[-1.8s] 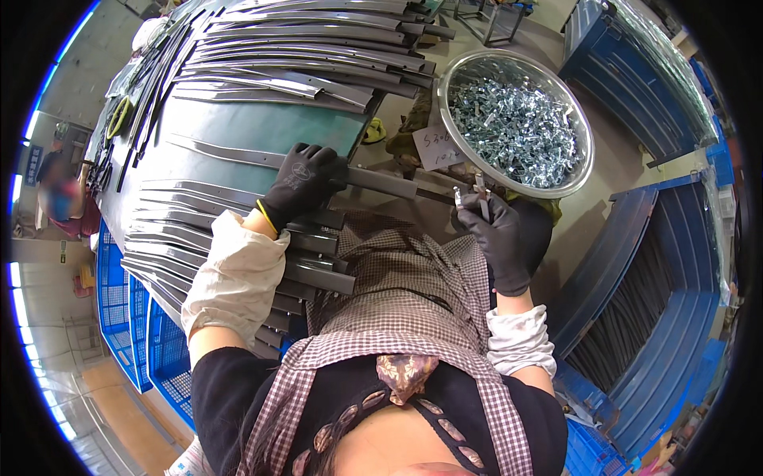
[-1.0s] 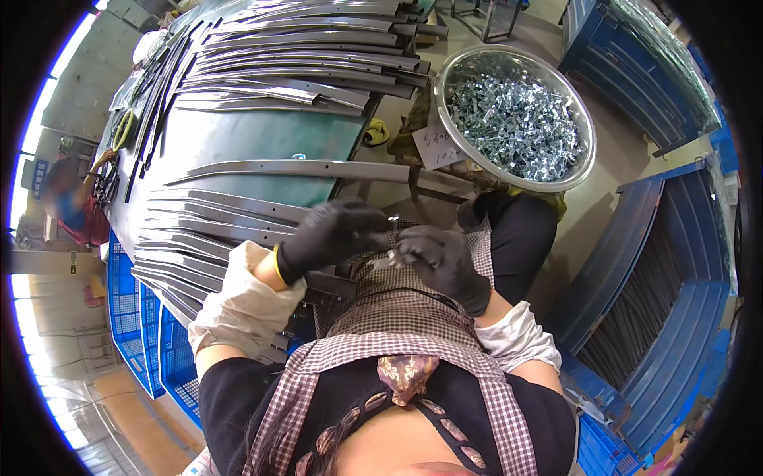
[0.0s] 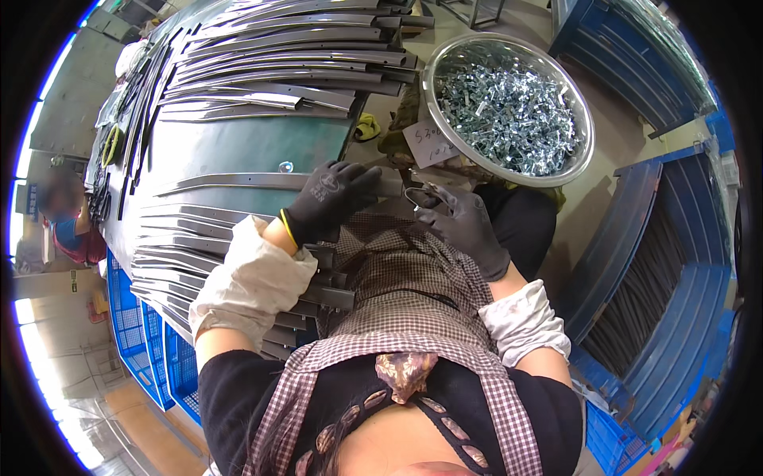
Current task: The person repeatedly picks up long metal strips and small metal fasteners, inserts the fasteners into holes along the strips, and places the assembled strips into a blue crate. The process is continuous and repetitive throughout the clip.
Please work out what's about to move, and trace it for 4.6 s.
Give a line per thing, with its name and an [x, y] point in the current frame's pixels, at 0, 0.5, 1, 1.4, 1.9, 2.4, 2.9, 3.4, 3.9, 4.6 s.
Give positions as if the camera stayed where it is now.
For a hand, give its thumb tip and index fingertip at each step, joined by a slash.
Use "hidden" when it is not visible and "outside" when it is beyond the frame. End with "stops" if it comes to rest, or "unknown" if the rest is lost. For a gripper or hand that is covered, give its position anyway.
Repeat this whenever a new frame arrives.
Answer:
long gray metal strip: [284, 181] [282, 182] [285, 185] [281, 186] [246, 243] [226, 286] [214, 291] [204, 284] [213, 274] [214, 274]
small metal insertion tool: [420, 188] [402, 188] [419, 214] [415, 215] [460, 207] [494, 201] hidden hidden hidden [493, 207]
left hand: [370, 201]/[381, 168] [369, 215]/[384, 187] [369, 213]/[381, 185] [370, 215]/[380, 190] [375, 240]/[389, 208] [335, 274]/[332, 236] [332, 267]/[320, 237] [334, 274]/[320, 242] [307, 271]/[289, 246] [289, 227]/[283, 214]
right hand: [417, 214]/[420, 186] [408, 210]/[406, 203] [433, 223]/[436, 221] [425, 224]/[432, 218] [505, 213]/[507, 208] [503, 209]/[506, 203] stops

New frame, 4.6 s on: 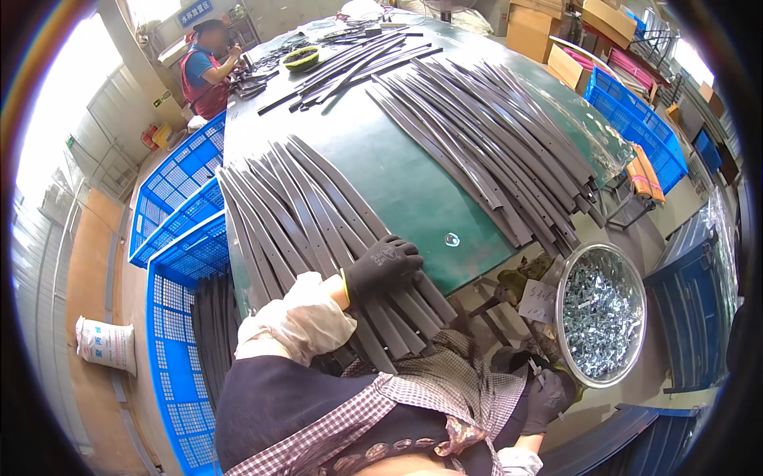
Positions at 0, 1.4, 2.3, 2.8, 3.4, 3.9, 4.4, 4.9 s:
long gray metal strip: [451, 167] [437, 154] [437, 226] [447, 252] stops
small metal insertion tool: [536, 372] hidden [608, 340] [519, 347] [496, 339] [499, 330] [502, 321] [497, 343]
small silver clip fastener: hidden hidden hidden [477, 361] [474, 356] [493, 342] hidden hidden
left hand: [415, 277]/[418, 264] [460, 198]/[465, 183] [462, 271]/[478, 262] [460, 362]/[493, 347] [459, 346]/[483, 345] [472, 313]/[492, 299] stops
right hand: [541, 375]/[545, 372] [592, 334]/[594, 330] [590, 336]/[588, 331] [495, 352]/[488, 343] [475, 361]/[478, 345] [498, 344]/[512, 327] [495, 332]/[495, 327] [504, 358]/[504, 356]

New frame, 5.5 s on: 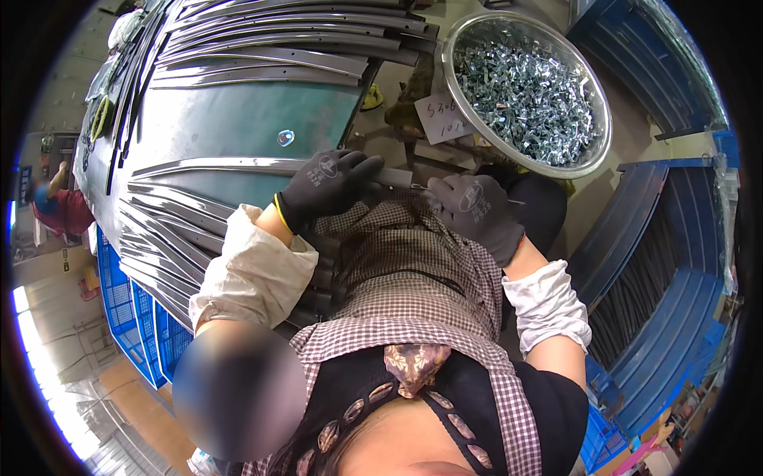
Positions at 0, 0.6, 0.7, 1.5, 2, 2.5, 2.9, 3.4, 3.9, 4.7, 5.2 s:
long gray metal strip: [274, 167] [213, 215] [213, 215] hidden hidden hidden hidden hidden hidden hidden hidden
long gray metal strip: [259, 75] [259, 75] [259, 75] [273, 132] [278, 151] [278, 151] [278, 151] [279, 152] [278, 150] [273, 155] [206, 218]
small metal insertion tool: [422, 188] hidden hidden hidden [433, 185] [424, 202] [427, 195] [412, 189] [438, 189] [468, 179] hidden
left hand: [372, 193]/[380, 162] [303, 205]/[305, 187] [301, 189]/[302, 173] [347, 142]/[344, 124] [383, 225]/[390, 202] [391, 247]/[408, 230] [386, 230]/[406, 208] [373, 186]/[386, 158] [372, 181]/[385, 157] [367, 191]/[395, 163] [332, 242]/[349, 218]
right hand: [431, 197]/[442, 198] [517, 133]/[525, 117] [517, 130]/[523, 118] [535, 126]/[544, 128] [447, 212]/[442, 196] [413, 243]/[409, 207] [423, 230]/[420, 208] [417, 193]/[419, 171] [453, 201]/[456, 202] [484, 191]/[488, 188] [538, 166]/[541, 163]

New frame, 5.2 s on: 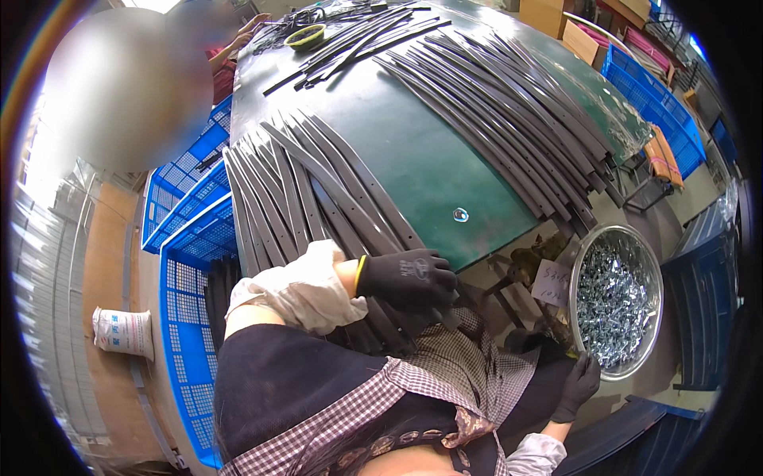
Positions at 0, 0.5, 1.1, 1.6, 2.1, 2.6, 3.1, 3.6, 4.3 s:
long gray metal strip: [346, 205] [331, 215] [327, 213] [328, 212] [328, 212] [328, 212] hidden hidden hidden
long gray metal strip: [463, 132] [463, 132] [463, 132] [463, 132] [463, 132] [463, 132] [463, 132] [455, 137] [446, 151]
left hand: [434, 309]/[460, 304] [430, 296]/[440, 282] [430, 290]/[442, 279] [438, 248]/[445, 230] [419, 226]/[409, 221] [415, 228]/[405, 223] [450, 202]/[455, 185] [500, 186]/[508, 158] [485, 214]/[492, 197]
right hand: [583, 355]/[585, 355] [579, 334]/[580, 335] [563, 358]/[566, 358] [563, 357]/[566, 356] [562, 359]/[566, 360] [560, 358]/[565, 358] [603, 328]/[615, 320] [607, 325]/[610, 326] [613, 323]/[621, 311]

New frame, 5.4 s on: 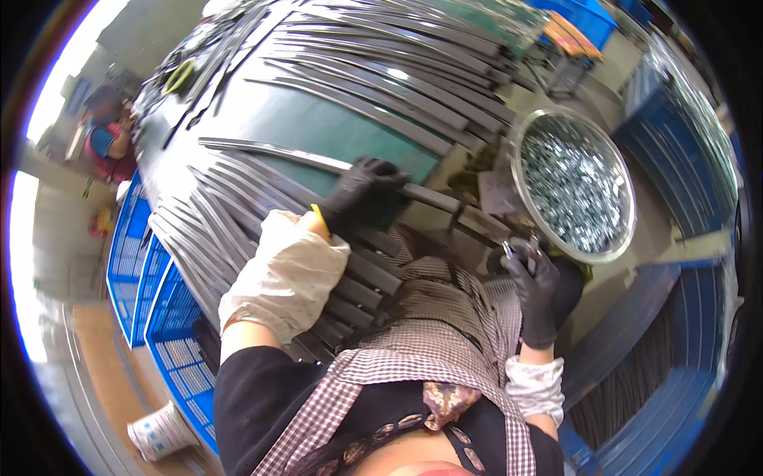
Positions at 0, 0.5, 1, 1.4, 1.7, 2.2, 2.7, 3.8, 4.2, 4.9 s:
long gray metal strip: [334, 167] [345, 170] [345, 170] [345, 170] [350, 172] [353, 178] [357, 180] [364, 191] [335, 256] [335, 256]
long gray metal strip: [355, 105] [355, 105] [355, 105] [355, 105] [355, 105] [355, 105] [355, 105] [355, 105] [355, 105] [366, 158]
small metal insertion tool: [534, 250] [459, 291] [494, 258] [472, 259] [473, 231] [462, 220] [469, 244] [533, 227] hidden hidden
small silver clip fastener: [508, 250] [459, 260] [450, 273] [446, 280] [461, 248] hidden hidden hidden hidden hidden
left hand: [399, 196]/[409, 183] [444, 283]/[447, 264] [431, 283]/[459, 258] [421, 275]/[449, 258] [424, 225]/[443, 196] [427, 230]/[447, 213] [426, 231]/[447, 213] [420, 247]/[451, 227] [382, 264]/[405, 241] [419, 212]/[424, 187]
right hand: [509, 262]/[514, 242] [454, 286]/[464, 253] [452, 287]/[454, 255] [452, 287]/[448, 264] [463, 252]/[469, 229] [460, 234]/[468, 232] [481, 258]/[482, 252] [536, 235]/[540, 234] [556, 216]/[563, 204] [547, 208]/[553, 205]

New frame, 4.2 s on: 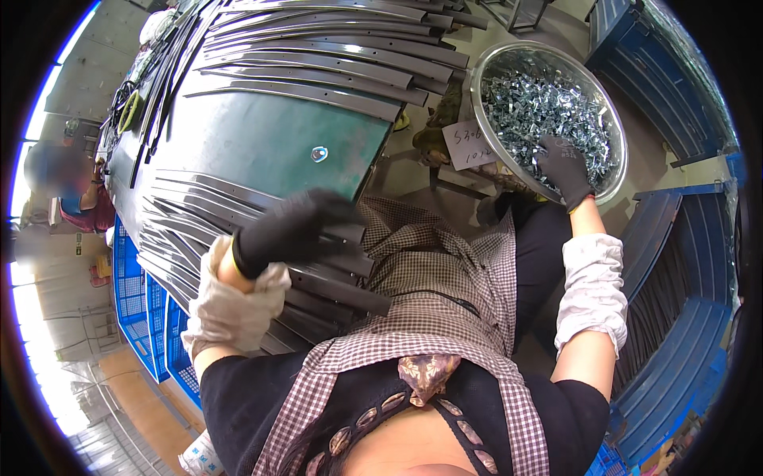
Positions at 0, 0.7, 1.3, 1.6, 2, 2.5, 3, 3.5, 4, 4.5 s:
long gray metal strip: [298, 92] [315, 144] [317, 153] [319, 150] [319, 150] [319, 150] [320, 150] [319, 155] [319, 159] [316, 167]
small metal insertion tool: hidden hidden [507, 157] [423, 228] [433, 222] [439, 215] [430, 220] [429, 211] [456, 210] [449, 211]
left hand: [349, 256]/[366, 226] [379, 188]/[377, 160] [391, 222]/[398, 184] [394, 284]/[415, 231] [392, 263]/[418, 231] [396, 243]/[419, 214] [387, 204]/[406, 174] [396, 200]/[414, 178] [393, 193]/[412, 171] [400, 207]/[418, 180]
right hand: [536, 157]/[541, 142] [523, 151]/[530, 146] [506, 173]/[503, 166] [411, 262]/[404, 250] [417, 260]/[419, 225] [417, 251]/[413, 250] [443, 226]/[445, 200] [445, 213]/[441, 190] [469, 224]/[472, 221] [458, 220]/[464, 216]

